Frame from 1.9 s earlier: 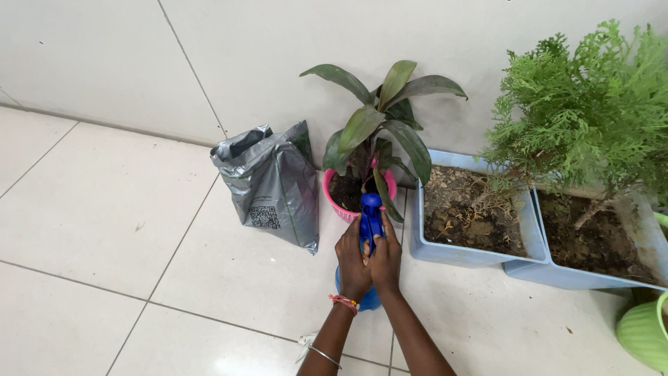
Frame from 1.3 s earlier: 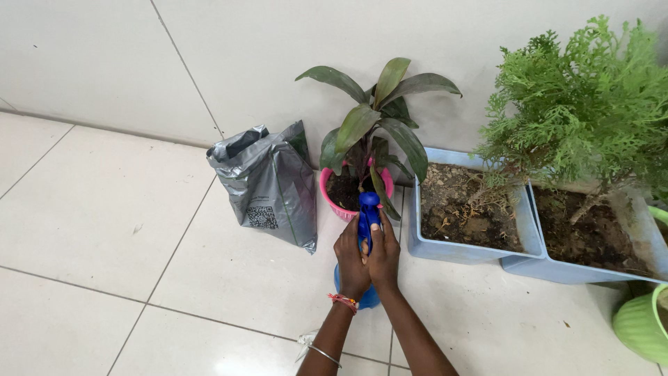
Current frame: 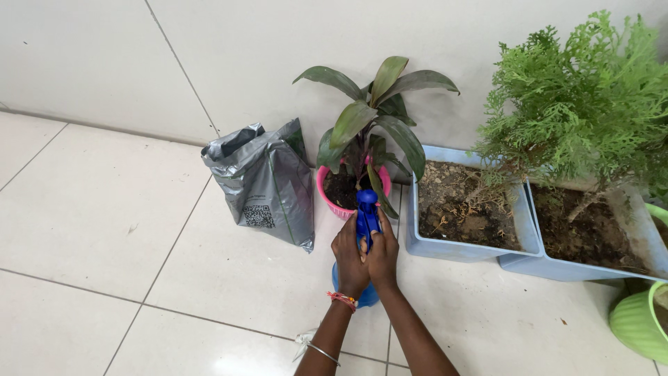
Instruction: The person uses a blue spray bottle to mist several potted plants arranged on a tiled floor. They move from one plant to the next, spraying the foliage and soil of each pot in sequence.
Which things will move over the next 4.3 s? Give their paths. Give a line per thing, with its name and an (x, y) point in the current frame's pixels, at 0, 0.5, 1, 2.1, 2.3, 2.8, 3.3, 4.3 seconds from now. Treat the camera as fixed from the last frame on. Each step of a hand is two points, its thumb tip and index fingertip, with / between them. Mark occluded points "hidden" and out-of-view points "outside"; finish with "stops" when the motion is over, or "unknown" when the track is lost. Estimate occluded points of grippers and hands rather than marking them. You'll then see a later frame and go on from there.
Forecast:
left hand: (368, 238)/(355, 213) (369, 239)/(356, 213) (369, 238)/(355, 213) (373, 254)/(362, 212) (365, 232)/(362, 214) stops
right hand: (375, 227)/(375, 207) (376, 228)/(376, 208) (377, 228)/(375, 206) (365, 229)/(379, 205) (366, 232)/(384, 209) (359, 231)/(373, 209) stops

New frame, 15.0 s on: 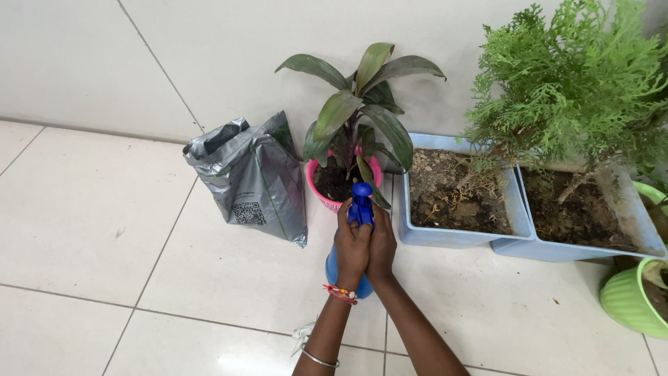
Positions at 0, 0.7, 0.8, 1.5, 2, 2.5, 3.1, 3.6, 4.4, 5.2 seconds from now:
blue spray bottle: (361, 214) (360, 214) (359, 213) (361, 214) (358, 214) (359, 214) (359, 213) (398, 222) (499, 255) (493, 255)
left hand: (366, 224)/(352, 200) (365, 224)/(351, 200) (367, 222)/(351, 201) (364, 228)/(348, 198) (364, 229)/(343, 196) (365, 228)/(344, 195) (361, 230)/(342, 196) (402, 250)/(382, 206) (499, 277)/(479, 232) (495, 270)/(471, 229)
right hand: (357, 221)/(371, 200) (354, 222)/(370, 201) (353, 221)/(370, 201) (360, 222)/(378, 197) (362, 224)/(367, 217) (359, 226)/(368, 220) (357, 225)/(364, 216) (401, 243)/(408, 234) (500, 272)/(514, 263) (495, 270)/(511, 256)

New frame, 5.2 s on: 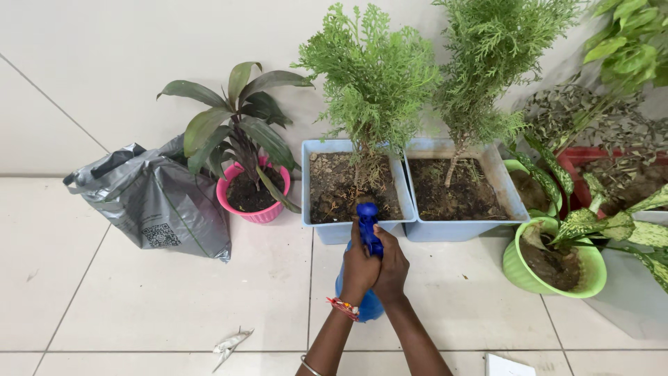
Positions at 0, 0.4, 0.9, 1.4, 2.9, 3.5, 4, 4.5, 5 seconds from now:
left hand: (374, 248)/(353, 216) (369, 248)/(350, 215) (372, 251)/(353, 217) (370, 252)/(354, 224) (379, 260)/(358, 223) (378, 260)/(356, 223) (376, 259)/(357, 222) stops
right hand: (368, 247)/(377, 233) (365, 248)/(374, 236) (366, 248)/(377, 237) (368, 249)/(376, 240) (369, 251)/(379, 247) (369, 252)/(379, 244) (369, 252)/(377, 239) (368, 251)/(379, 251) (366, 251)/(377, 250)

